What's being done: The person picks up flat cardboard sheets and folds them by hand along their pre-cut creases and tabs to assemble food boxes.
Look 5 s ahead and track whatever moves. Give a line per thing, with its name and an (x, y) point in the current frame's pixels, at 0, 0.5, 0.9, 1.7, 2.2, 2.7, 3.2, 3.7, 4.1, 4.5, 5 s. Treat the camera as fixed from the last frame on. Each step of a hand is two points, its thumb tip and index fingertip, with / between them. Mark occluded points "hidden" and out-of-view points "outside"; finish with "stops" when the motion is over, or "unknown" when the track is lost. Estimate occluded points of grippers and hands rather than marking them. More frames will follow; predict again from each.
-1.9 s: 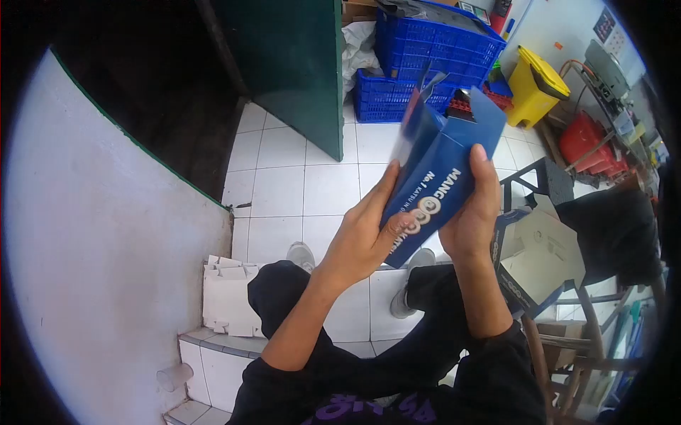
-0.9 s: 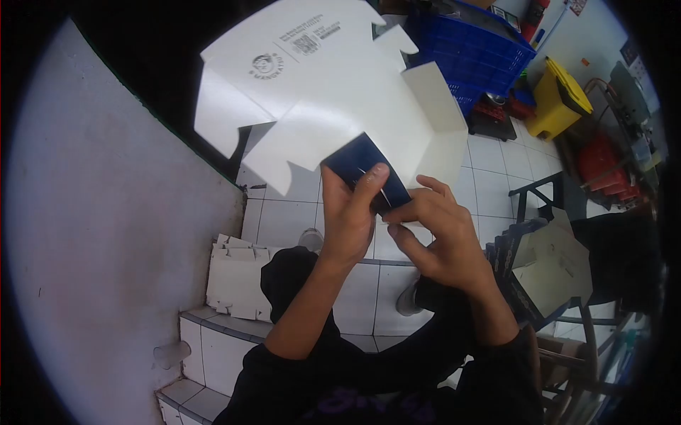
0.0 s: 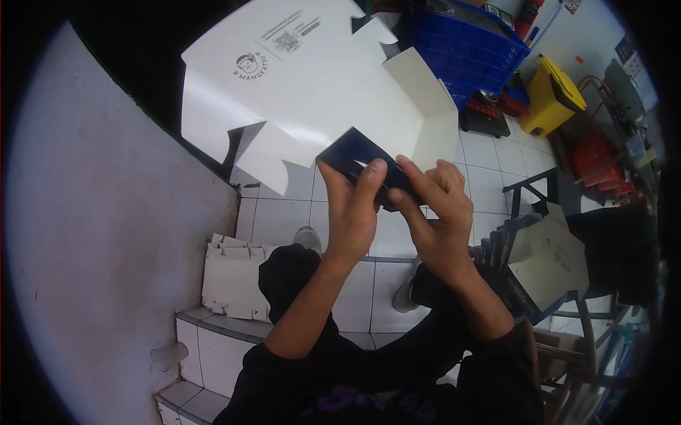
blue and orange cardboard food box: (330, 106) (358, 114) (399, 111) (422, 185) (396, 153) (379, 139) (396, 126) (430, 112) (432, 114) (408, 119) (368, 133)
left hand: (374, 163)/(352, 138) (381, 154)/(372, 129) (347, 147)/(308, 122) (428, 186)/(392, 137) (294, 137)/(284, 104) (280, 137)/(303, 112) (308, 141)/(313, 116) (365, 159)/(357, 143) (403, 175)/(351, 144) (409, 182)/(341, 135) (299, 148)/(325, 131)
right hand: (399, 195)/(405, 161) (412, 190)/(420, 147) (433, 174)/(450, 134) (445, 183)/(464, 118) (496, 147)/(503, 137) (492, 219)/(465, 178) (421, 192)/(418, 156) (442, 169)/(453, 147) (448, 163)/(460, 143) (423, 170)/(423, 153) (419, 202)/(409, 195)

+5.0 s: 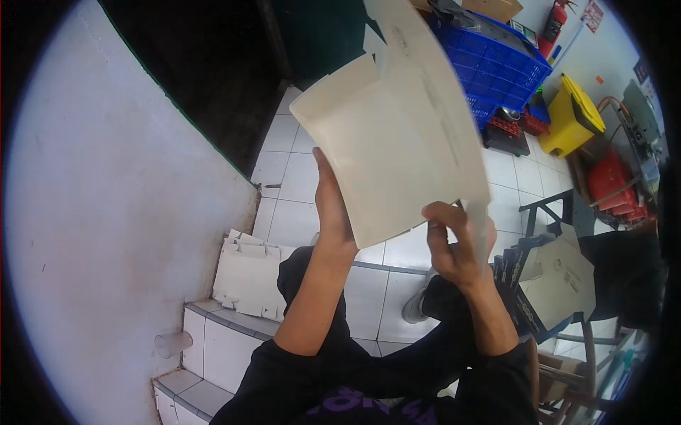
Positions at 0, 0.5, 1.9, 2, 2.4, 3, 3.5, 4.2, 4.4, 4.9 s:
blue and orange cardboard food box: (399, 143) (431, 142) (475, 191) (483, 193) (449, 198) (453, 176) (446, 196) (469, 204) (472, 209) (443, 194)
left hand: (333, 152)/(357, 138) (270, 155)/(319, 130) (474, 258)/(473, 191) (479, 267)/(474, 186) (446, 195)/(445, 172) (451, 210)/(420, 144) (425, 204)/(425, 147) (423, 203)/(426, 150) (441, 215)/(429, 163) (394, 192)/(379, 141)
right hand: (441, 212)/(433, 204) (480, 226)/(473, 211) (549, 190)/(532, 155) (529, 178)/(517, 165) (442, 214)/(456, 184) (472, 182)/(469, 170) (460, 189)/(463, 176) (445, 224)/(450, 195) (439, 214)/(438, 191) (538, 175)/(527, 144)

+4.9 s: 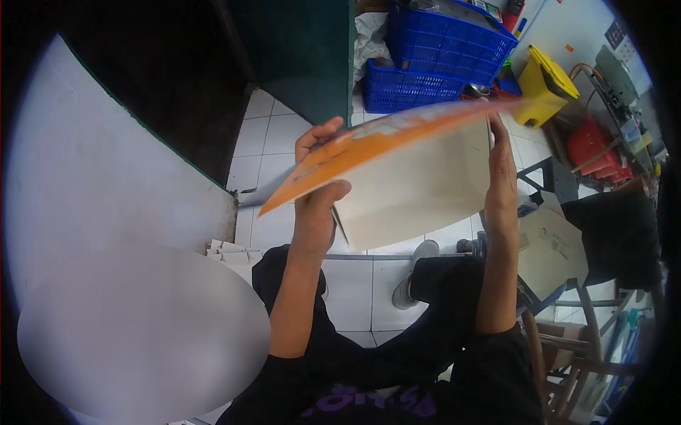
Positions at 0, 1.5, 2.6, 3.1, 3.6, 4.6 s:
blue and orange cardboard food box: (404, 175) (191, 212) outside outside stops
white and blue cardboard box sheet: (234, 256) (234, 256) (234, 256) (234, 256) (226, 290) (223, 287)
left hand: (346, 179)/(328, 130) (160, 293)/(157, 282) outside (250, 386)/(240, 383) (257, 310)/(262, 319) (243, 315)/(242, 319)
right hand: (502, 142)/(488, 112) (376, 127)/(377, 111) (251, 201)/(242, 183) (256, 211)/(246, 189) (342, 199)/(338, 168) (348, 202)/(347, 170)

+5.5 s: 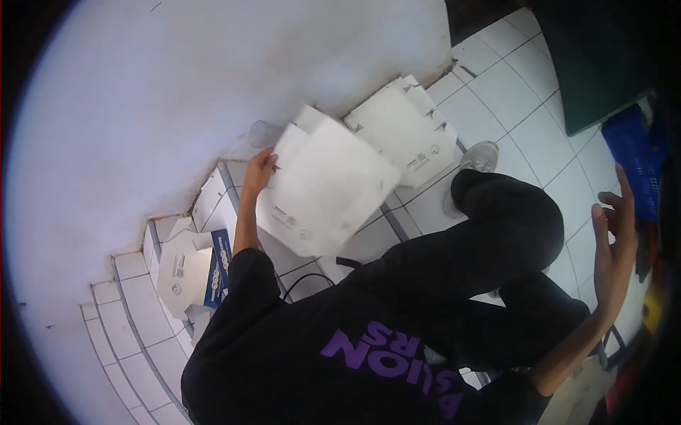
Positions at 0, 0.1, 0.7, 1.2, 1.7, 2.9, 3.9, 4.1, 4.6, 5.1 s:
white and blue cardboard box sheet: (325, 183) (327, 191) (338, 183) (566, 135) hidden (654, 165) (630, 86) hidden hidden hidden
bunch of flat white cardboard sheets: (328, 188) (328, 198) (451, 188) stops
left hand: (275, 156)/(278, 149) (287, 161)/(291, 152) (291, 158)/(293, 150) (612, 104)/(637, 112) unknown

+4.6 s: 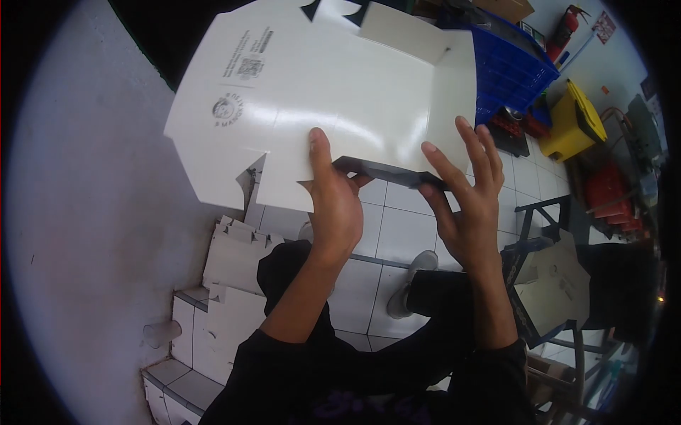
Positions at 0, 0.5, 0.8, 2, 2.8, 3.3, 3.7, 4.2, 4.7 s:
white and blue cardboard box sheet: (330, 106) (348, 86) (352, 86) (348, 93) (351, 95) (342, 92) (343, 90) (351, 96) (368, 112)
left hand: (317, 130)/(327, 120) (390, 155)/(393, 143) (408, 162)/(387, 139) (409, 153)/(387, 134) (419, 163)/(397, 141) (405, 156)/(387, 137) (415, 159)/(390, 136) stops
right hand: (430, 182)/(436, 143) (430, 188)/(429, 145) (427, 193)/(428, 149) (442, 174)/(455, 146) (444, 169)/(454, 157) (437, 171)/(448, 151) (430, 171)/(438, 155) (424, 171)/(428, 159) (420, 180)/(425, 168)

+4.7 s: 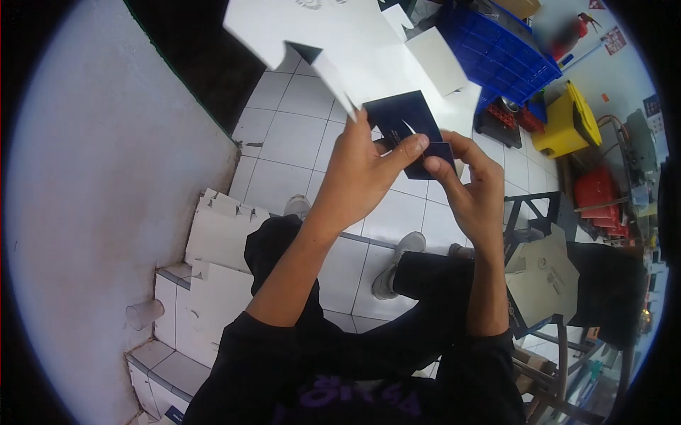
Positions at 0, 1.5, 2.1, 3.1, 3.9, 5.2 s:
white and blue cardboard box sheet: (378, 80) (445, 150) (426, 156) (453, 158) (443, 164) (404, 88)
left hand: (422, 135)/(395, 111) (440, 145)/(435, 122) (423, 128)/(417, 108) (452, 170)/(446, 95) (435, 150)/(424, 87) (325, 73)/(342, 76)
right hand: (428, 157)/(434, 145) (488, 155)/(462, 112) (440, 166)/(429, 141) (493, 148)/(482, 134) (463, 149)/(468, 129) (515, 147)/(552, 120)

